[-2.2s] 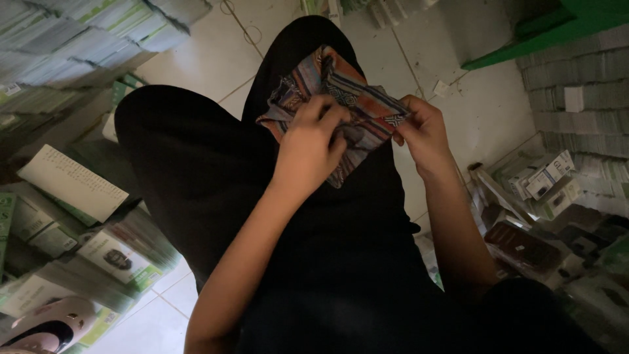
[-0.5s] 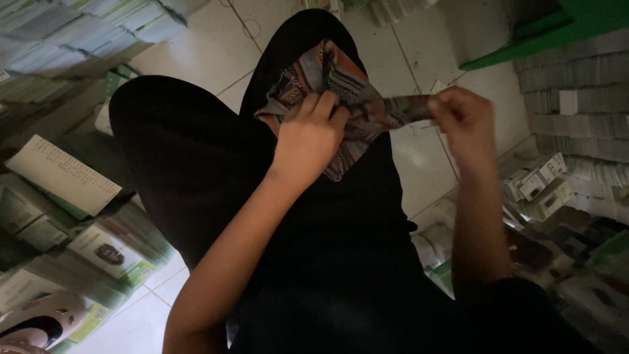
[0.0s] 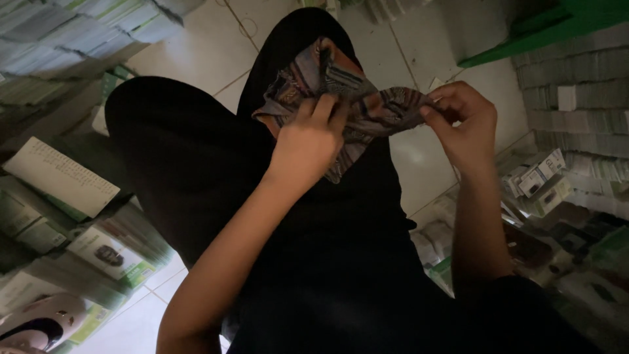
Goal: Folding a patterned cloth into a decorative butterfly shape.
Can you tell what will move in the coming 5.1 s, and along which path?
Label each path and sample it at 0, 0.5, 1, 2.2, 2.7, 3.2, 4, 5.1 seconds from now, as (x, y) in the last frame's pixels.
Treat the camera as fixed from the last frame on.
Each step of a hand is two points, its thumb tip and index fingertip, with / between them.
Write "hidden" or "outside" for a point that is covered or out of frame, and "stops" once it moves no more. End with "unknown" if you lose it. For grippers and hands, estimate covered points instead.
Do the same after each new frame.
striped patterned cloth: (332, 102) (333, 103) (334, 103) (333, 105) (332, 106) (332, 105) (328, 122) (311, 128)
left hand: (332, 131)/(339, 112) (334, 132)/(340, 116) (333, 133)/(340, 116) (332, 135)/(338, 119) (330, 136)/(337, 120) (329, 138)/(338, 119) (309, 122)/(294, 103) (315, 126)/(299, 121)
right hand: (423, 110)/(430, 101) (438, 110)/(442, 107) (448, 112)/(449, 110) (406, 127)/(396, 121) (389, 132)/(391, 127) (402, 123)/(409, 117) (358, 58)/(345, 60) (314, 95)/(283, 86)

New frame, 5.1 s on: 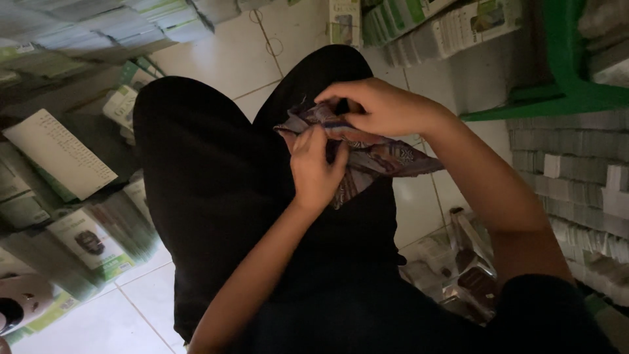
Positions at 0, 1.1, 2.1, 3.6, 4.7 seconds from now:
striped patterned cloth: (339, 144) (348, 133) (362, 134) stops
left hand: (343, 143)/(330, 136) (347, 143)/(348, 112) (355, 147)/(364, 105) (360, 135)/(348, 100) (360, 138)/(350, 103)
right hand: (348, 115)/(322, 102) (372, 72)/(366, 49) (398, 64)/(400, 53) (372, 93)/(379, 72) (384, 76)/(386, 72)

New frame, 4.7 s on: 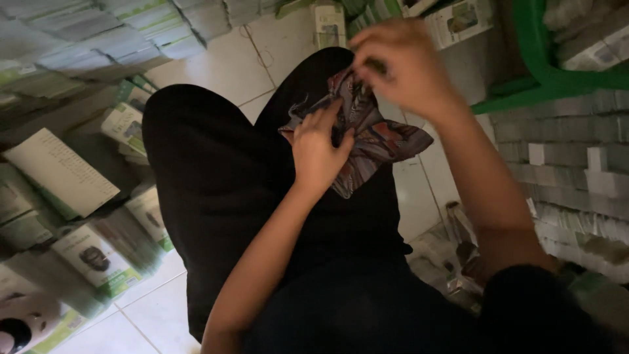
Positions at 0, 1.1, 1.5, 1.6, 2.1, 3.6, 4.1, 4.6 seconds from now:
striped patterned cloth: (350, 130) (334, 126) stops
left hand: (351, 132)/(339, 99) (289, 123)/(292, 105) (279, 114)/(294, 112) (275, 118)/(290, 112) (270, 126)/(266, 104) (271, 135)/(277, 126) (282, 149)/(288, 143) (276, 142)/(281, 134)
right hand: (368, 69)/(370, 66) (341, 140)/(335, 125) (339, 135)/(342, 132) stops

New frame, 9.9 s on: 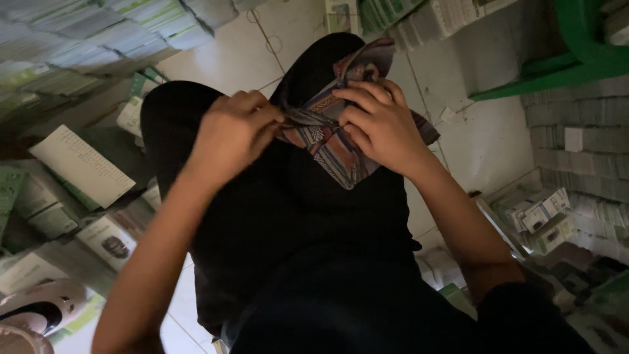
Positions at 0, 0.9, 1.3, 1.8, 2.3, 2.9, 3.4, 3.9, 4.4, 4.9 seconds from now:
striped patterned cloth: (337, 123) (324, 125) (321, 126) (326, 127) (327, 120) (331, 120) (334, 118) (336, 114) (355, 116) (364, 110)
left hand: (274, 133)/(279, 122) (320, 182)/(316, 168) (311, 171)/(298, 148) (315, 164)/(305, 160) (319, 157)/(313, 145) (337, 165)/(329, 155) (321, 194)/(318, 196) (325, 199)/(320, 199) (322, 160)/(314, 153) (343, 161)/(340, 136)
right hand: (344, 127)/(347, 127) (359, 135)/(341, 129) (350, 148)/(332, 133) (350, 140)/(338, 131) (341, 129)/(342, 125) (343, 127)/(344, 124) (343, 124)/(345, 123) (346, 123)/(348, 120) (488, 104)/(496, 87) (362, 176)/(357, 155)

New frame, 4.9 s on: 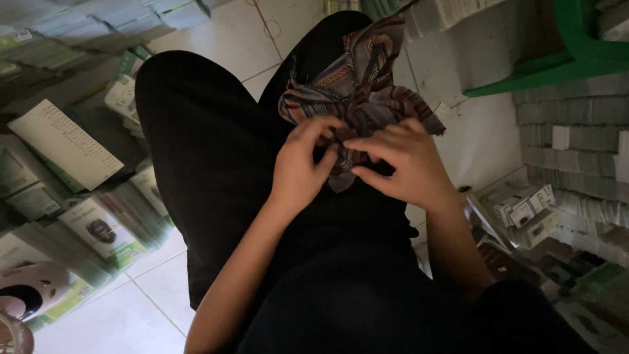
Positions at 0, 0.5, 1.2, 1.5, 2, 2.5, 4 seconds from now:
striped patterned cloth: (358, 99) (347, 107) (334, 110) (332, 112) (336, 107) (348, 111) (341, 118)
left hand: (336, 152)/(334, 126) (345, 151)/(331, 150) (341, 146)/(329, 139) (337, 144)/(326, 138) (338, 149)/(327, 143) (277, 106)/(273, 89) (289, 95)/(298, 92)
right hand: (355, 168)/(350, 145) (350, 170)/(355, 160) (361, 123)/(342, 112) (354, 123)/(337, 120) (347, 117)/(346, 112) (465, 85)/(469, 73) (391, 158)/(404, 171)

